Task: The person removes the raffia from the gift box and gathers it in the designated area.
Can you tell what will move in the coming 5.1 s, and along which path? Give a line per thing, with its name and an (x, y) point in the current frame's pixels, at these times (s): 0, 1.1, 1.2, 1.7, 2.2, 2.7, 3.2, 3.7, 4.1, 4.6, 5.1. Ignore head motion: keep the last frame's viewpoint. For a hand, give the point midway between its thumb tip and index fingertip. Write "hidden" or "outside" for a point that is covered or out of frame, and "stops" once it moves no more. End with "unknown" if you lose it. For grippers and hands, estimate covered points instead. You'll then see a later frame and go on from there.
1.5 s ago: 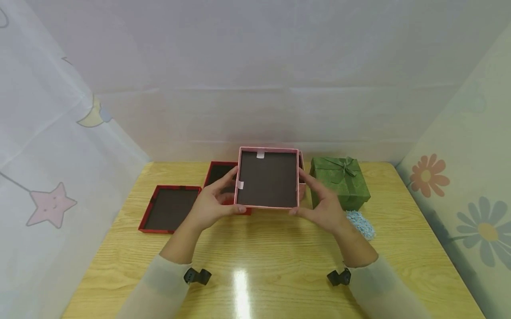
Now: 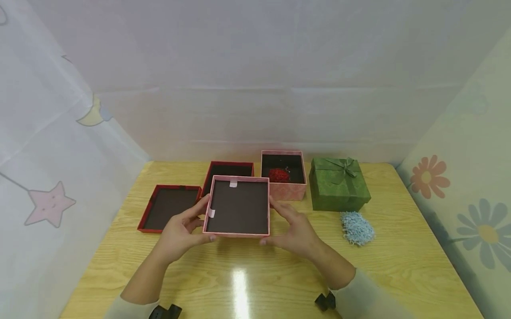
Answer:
pink box lid: (238, 206) (224, 230) (222, 232) (220, 238) (222, 239) (219, 239) (219, 240) (226, 236) stops
left hand: (206, 218) (190, 241) (189, 244) (189, 247) (192, 248) (192, 248) (189, 246) (185, 237) (188, 229) (199, 217) (214, 205)
right hand: (258, 220) (242, 240) (241, 243) (240, 244) (241, 246) (240, 247) (241, 242) (247, 236) (252, 228) (258, 221) (270, 206)

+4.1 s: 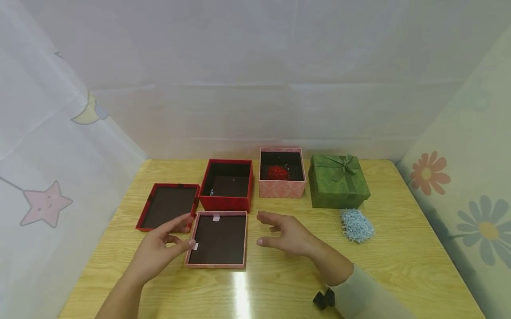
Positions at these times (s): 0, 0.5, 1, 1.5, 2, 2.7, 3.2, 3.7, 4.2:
left hand: (186, 228) (197, 216) (212, 204) (229, 195) (238, 184) (249, 179) (257, 174) stops
right hand: (251, 226) (257, 220) (268, 204) (275, 193) (276, 180) (275, 166) (274, 163) (268, 164) (266, 167)

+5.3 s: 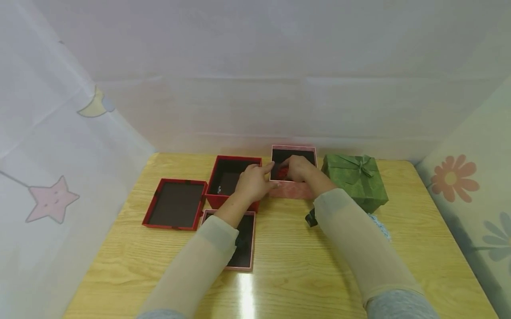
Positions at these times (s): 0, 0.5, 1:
red raffia bunch: (283, 173) (287, 165) (296, 164)
right hand: (275, 175) (278, 166) (285, 162)

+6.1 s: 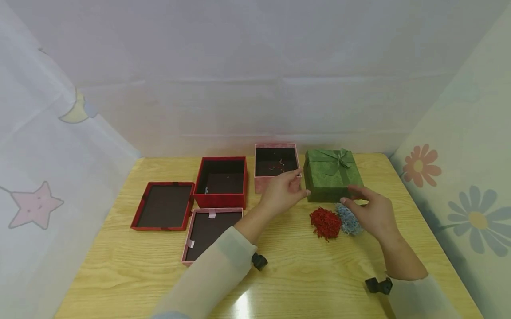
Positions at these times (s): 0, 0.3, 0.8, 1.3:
left hand: (300, 179) (302, 181) (308, 185) (310, 188)
right hand: (339, 193) (347, 188) stops

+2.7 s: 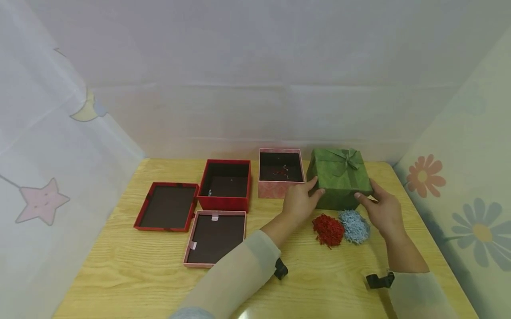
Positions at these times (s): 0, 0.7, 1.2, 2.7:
green box lid with bow: (341, 171) (341, 165) (335, 163) (310, 182)
left hand: (314, 183) (311, 178) (304, 175) (273, 185)
right hand: (358, 185) (360, 180) (355, 179) (332, 193)

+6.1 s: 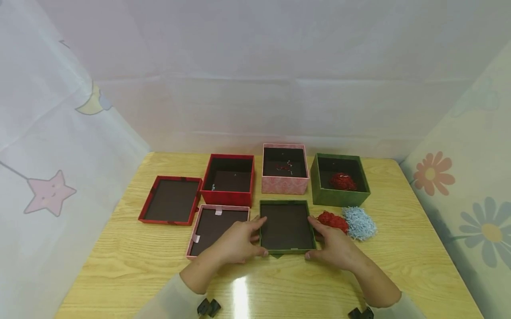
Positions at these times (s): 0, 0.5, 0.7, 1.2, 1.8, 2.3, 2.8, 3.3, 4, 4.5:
left hand: (261, 234) (261, 229) (261, 226) (266, 218) (277, 205) (289, 197) (298, 191) (310, 188) (320, 186) (321, 181)
right hand: (300, 236) (300, 233) (301, 231) (302, 226) (311, 216) (319, 207) (329, 195) (338, 181) (335, 171) (332, 170)

